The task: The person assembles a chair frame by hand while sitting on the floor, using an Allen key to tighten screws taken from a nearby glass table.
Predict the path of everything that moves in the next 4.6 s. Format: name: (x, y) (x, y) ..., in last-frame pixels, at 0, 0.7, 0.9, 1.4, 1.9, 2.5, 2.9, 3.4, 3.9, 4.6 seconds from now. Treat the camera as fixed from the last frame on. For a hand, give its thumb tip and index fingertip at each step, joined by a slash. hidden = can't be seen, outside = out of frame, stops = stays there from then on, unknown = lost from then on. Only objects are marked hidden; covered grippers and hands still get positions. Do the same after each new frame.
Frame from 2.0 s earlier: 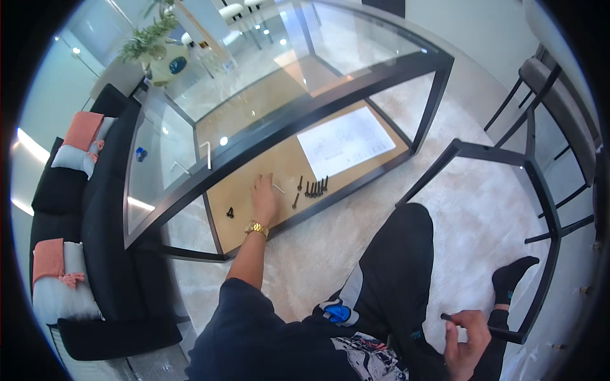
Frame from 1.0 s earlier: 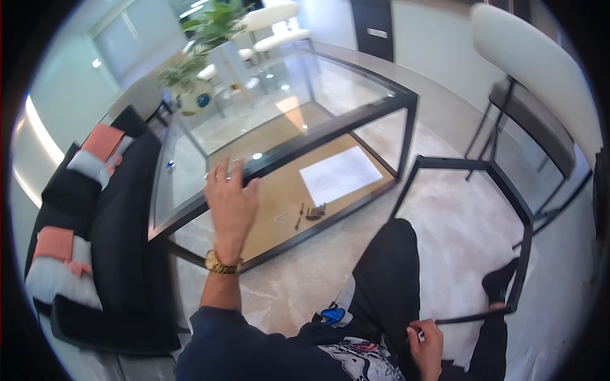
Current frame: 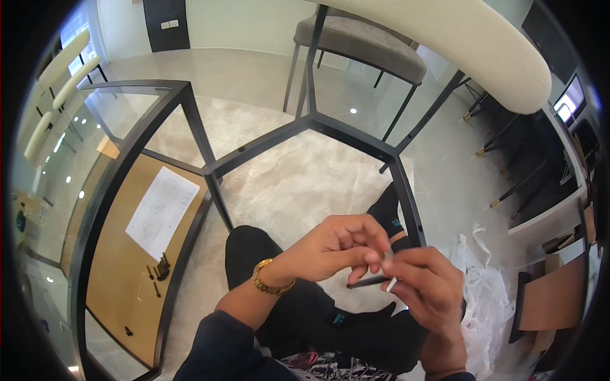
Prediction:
silver Allen key: (392, 282) (332, 152) (332, 154) (329, 144) (321, 141) (319, 139) (320, 141) (320, 139) (320, 136) hidden
black metal chair frame with cream backrest: (353, 136) (353, 136) (353, 136) (343, 130) (338, 128) stops
left hand: (373, 257)/(382, 249) (326, 152)/(335, 154) (325, 152)/(336, 154) (328, 152)/(343, 152) (323, 145)/(338, 148) (320, 144)/(329, 147) (322, 140)/(330, 143) (322, 138)/(333, 141) stops
right hand: (383, 283)/(385, 263) (343, 149)/(341, 141) (344, 149)/(342, 140) (337, 147)/(324, 130) (333, 169)/(321, 156) (330, 165)/(318, 150) (328, 155)/(330, 151) (327, 160)/(323, 151) (332, 156)/(326, 149) (322, 156)/(315, 149)

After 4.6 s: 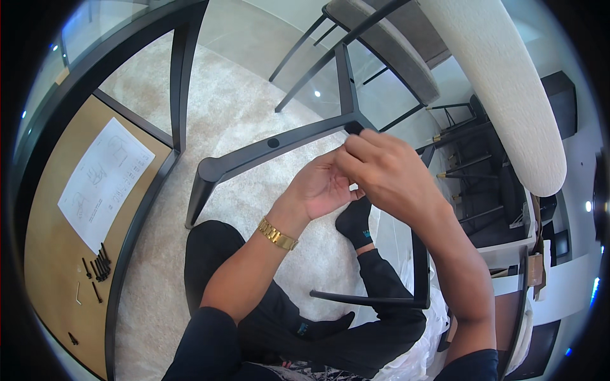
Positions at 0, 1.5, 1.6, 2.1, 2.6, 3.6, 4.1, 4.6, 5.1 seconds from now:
silver Allen key: hidden hidden hidden (356, 142) (348, 159) hidden hidden hidden (407, 195)
left hand: (343, 143)/(359, 149) (337, 148)/(354, 148) (342, 150)/(358, 149) (340, 147)/(353, 149) (342, 144)/(360, 151) (330, 150)/(347, 147) (340, 157)/(357, 155) (360, 182)/(373, 185) (395, 196)/(403, 206)
right hand: (354, 172)/(350, 161) (343, 160)/(348, 151) (340, 157)/(348, 150) (354, 166)/(363, 159) (359, 170)/(360, 160) (351, 170)/(340, 163) (337, 169)/(342, 162) (372, 227)/(367, 212) (405, 231)/(408, 221)

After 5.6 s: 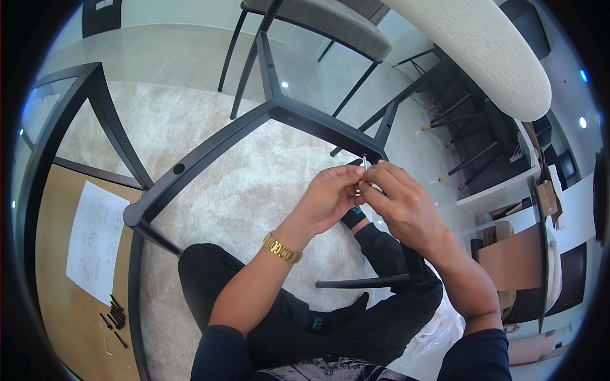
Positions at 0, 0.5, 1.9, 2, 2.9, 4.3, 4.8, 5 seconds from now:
right hand: (372, 203)/(372, 190) (368, 204)/(367, 193) (376, 199)/(380, 194) (375, 200)/(378, 196) (369, 201)/(368, 189) (374, 211)/(372, 192) (372, 215)/(364, 193) (364, 197)/(361, 173)

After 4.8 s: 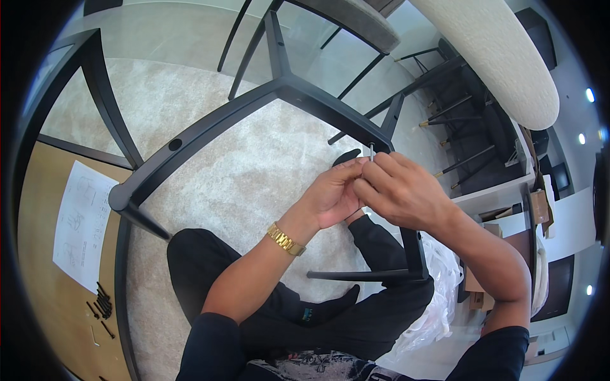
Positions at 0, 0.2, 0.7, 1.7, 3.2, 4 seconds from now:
silver Allen key: (372, 154) (372, 154) (374, 154) (371, 150) (360, 155) (356, 154)
black metal chair frame with cream backrest: (334, 112) (334, 112) (334, 112) (334, 112) (324, 113) (321, 112)
left hand: (364, 160)/(376, 162) (362, 159)/(375, 160) (371, 162)/(378, 162) (363, 159)/(372, 161) (349, 156)/(356, 176) (339, 156)/(353, 168)
right hand: (374, 208)/(368, 184) (367, 188)/(366, 163) (380, 180)/(384, 171) (375, 192)/(372, 181) (398, 206)/(395, 183) (370, 249)/(365, 234)

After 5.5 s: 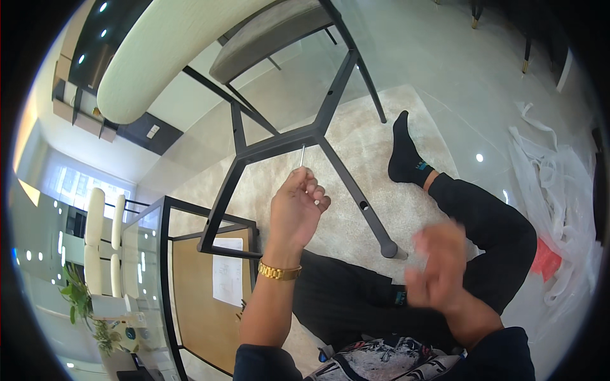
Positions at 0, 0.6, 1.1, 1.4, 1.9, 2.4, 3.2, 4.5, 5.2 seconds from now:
silver Allen key: (302, 158) (300, 230) (313, 148) stops
left hand: (302, 168)/(307, 179) (297, 218)/(292, 239) (307, 152)/(295, 124) (314, 159)/(299, 127) (314, 157)/(298, 127) (315, 156)/(298, 128) (317, 161)/(300, 127) (315, 153)/(301, 126) (312, 156)/(290, 123)
right hand: (395, 263)/(405, 246) (313, 228)/(303, 215) (323, 162)/(316, 154) (327, 164)/(319, 156) (329, 163)/(321, 154) (330, 159)/(324, 151) (330, 152)/(323, 156) (315, 166)/(313, 159) (309, 157)/(298, 138)

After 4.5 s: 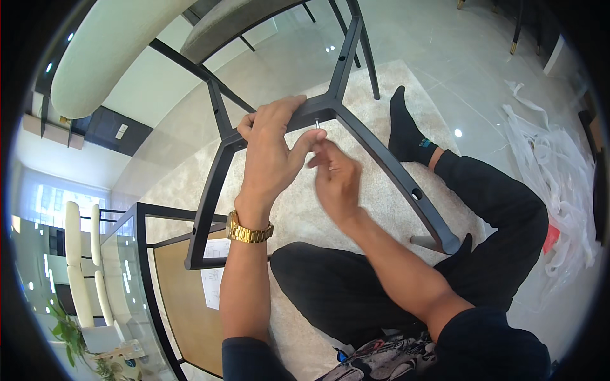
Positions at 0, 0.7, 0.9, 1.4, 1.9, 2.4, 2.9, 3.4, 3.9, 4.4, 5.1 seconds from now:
silver Allen key: (318, 128) (318, 131) (315, 132) (311, 140) hidden hidden hidden (321, 118) (324, 117) hidden hidden
left hand: (322, 134)/(303, 101) (315, 138)/(288, 98) (313, 136)/(283, 99) (306, 139)/(282, 97) (278, 131)/(277, 108) (292, 149)/(272, 109) (295, 144)/(270, 108) (349, 121)/(292, 93) (336, 122)/(301, 105) (331, 124)/(299, 107) (329, 126)/(295, 104)
right hand: (318, 149)/(315, 142) (328, 137)/(311, 112) (319, 114)/(310, 100) (318, 123)/(317, 107) (298, 123)/(308, 117) (294, 132)/(304, 128) (296, 113)/(293, 101) (333, 90)/(296, 107) (348, 93)/(305, 107) (344, 105)/(318, 103) (338, 110)/(324, 88)

